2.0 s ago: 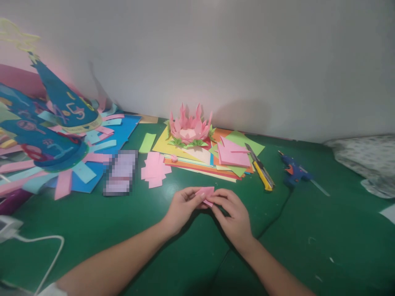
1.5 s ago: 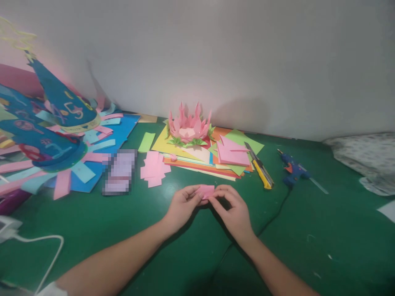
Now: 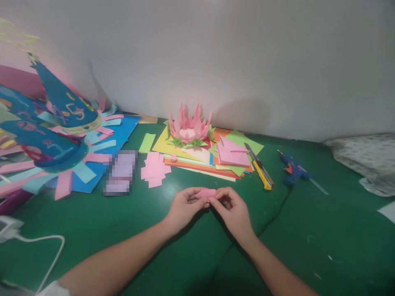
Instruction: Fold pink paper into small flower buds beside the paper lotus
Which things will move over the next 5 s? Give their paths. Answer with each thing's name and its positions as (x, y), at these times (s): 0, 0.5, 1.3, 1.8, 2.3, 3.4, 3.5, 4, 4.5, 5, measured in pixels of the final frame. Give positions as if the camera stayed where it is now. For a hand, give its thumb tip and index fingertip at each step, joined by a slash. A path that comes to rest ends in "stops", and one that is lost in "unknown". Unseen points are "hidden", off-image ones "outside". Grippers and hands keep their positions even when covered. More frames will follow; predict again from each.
small folded pink paper bud: (207, 194) (207, 195) (211, 192) (212, 196) (210, 199) (207, 202) (207, 202) stops
left hand: (211, 199)/(209, 191) (212, 202)/(208, 186) (209, 197)/(202, 184) (209, 196)/(197, 194) (208, 194)/(201, 191) (210, 194)/(204, 199) (209, 193)/(204, 200) (207, 191)/(204, 198) (205, 190)/(203, 196) (207, 194)/(205, 199)
right hand: (211, 197)/(217, 199) (212, 197)/(218, 201) (210, 197)/(213, 197) (209, 199)/(212, 196) (206, 202)/(211, 201) (213, 199)/(213, 199) (213, 200)/(211, 201) (210, 201)/(206, 201) (209, 203)/(202, 203) (208, 200)/(211, 199)

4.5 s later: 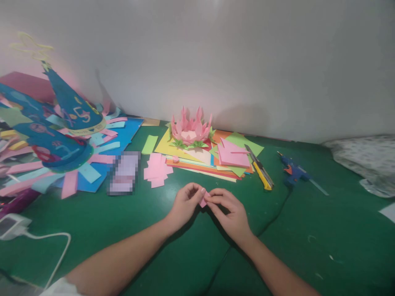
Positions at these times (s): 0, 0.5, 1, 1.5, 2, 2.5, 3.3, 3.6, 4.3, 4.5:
small folded pink paper bud: (204, 198) (205, 201) (207, 196) (206, 196) (204, 194) (204, 195) (208, 201) (212, 201) (212, 204) (212, 200)
left hand: (207, 189)/(204, 195) (208, 193)/(206, 198) (211, 196)/(206, 188) stops
right hand: (210, 202)/(204, 201) (209, 198)/(213, 197) (212, 197)/(212, 192) (214, 198)/(212, 201) (215, 198)/(208, 195) (215, 199)/(209, 196) (213, 200)/(210, 196) (215, 197)/(214, 196) (213, 198)/(208, 196) (217, 193)/(209, 194)

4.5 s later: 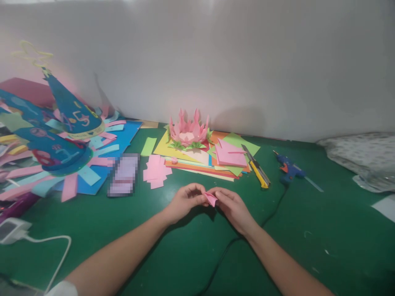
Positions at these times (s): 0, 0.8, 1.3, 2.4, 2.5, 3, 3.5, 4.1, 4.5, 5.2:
small folded pink paper bud: (210, 199) (212, 204) (212, 205) (210, 201) (210, 200) (209, 200) (208, 201) (208, 202) (208, 204) (204, 191)
left hand: (208, 197)/(206, 195) (210, 202)/(204, 199) (210, 205)/(205, 202) (210, 202)/(209, 195) (210, 203)/(209, 196) (211, 201)/(206, 196) (211, 202)/(206, 198) (209, 204)/(206, 195) (210, 203)/(209, 200) (200, 194)/(205, 194)
right hand: (214, 192)/(207, 193) (209, 205)/(209, 197) (211, 207)/(215, 204) (212, 200)/(215, 201) (211, 198)/(215, 201) (211, 197)/(213, 199) (209, 198)/(213, 199) (209, 199)/(211, 199) (209, 200)/(211, 199) (211, 194)/(210, 200)

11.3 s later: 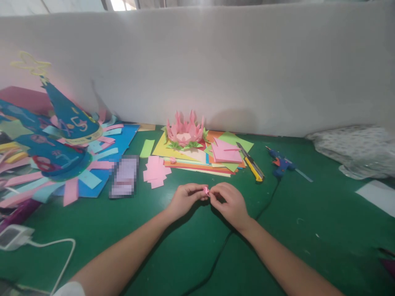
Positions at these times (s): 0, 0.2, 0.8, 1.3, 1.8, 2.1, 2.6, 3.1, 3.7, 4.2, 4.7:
small folded pink paper bud: (206, 190) (206, 191) (205, 192) (209, 189) (207, 190) (207, 194) (204, 195) (202, 193) (200, 167) (190, 161) (190, 161)
left hand: (208, 193)/(209, 190) (208, 192)/(212, 192) (206, 189)/(206, 190) (207, 194)/(210, 191) (207, 192)/(209, 189) (208, 190)/(206, 188) (206, 187)/(205, 197) (204, 185)/(203, 199) (192, 176)/(197, 174) (196, 178)/(199, 177) (201, 184)/(203, 181)
right hand: (212, 193)/(210, 197) (210, 196)/(207, 199) (210, 194)/(207, 198) (212, 190)/(212, 193) (211, 193)/(209, 196) (210, 194)/(208, 199) (208, 197)/(206, 201) (206, 194)/(205, 200) (205, 168)/(204, 171) (211, 148)/(205, 141) (227, 155)/(224, 149)

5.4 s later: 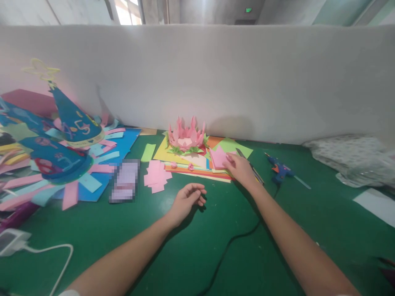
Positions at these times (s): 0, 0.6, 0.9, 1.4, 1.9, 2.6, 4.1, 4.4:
pink square paper sheet: (222, 159) (220, 164) (218, 169) (200, 192) (205, 192) (203, 198) (206, 189) (211, 193)
left hand: (203, 190)/(204, 188) (203, 190)/(204, 188) (203, 190)/(204, 180) (195, 181)/(198, 176) (197, 184)/(200, 183) (197, 185)/(197, 181) (199, 185)/(194, 190) (203, 191)/(198, 194)
right hand: (224, 162)/(225, 154) (229, 169)/(225, 159) (224, 177)/(223, 168) (200, 216)/(203, 183) (214, 192)/(213, 178) (209, 202)/(201, 203) (212, 195)/(209, 183) (206, 197)/(203, 193)

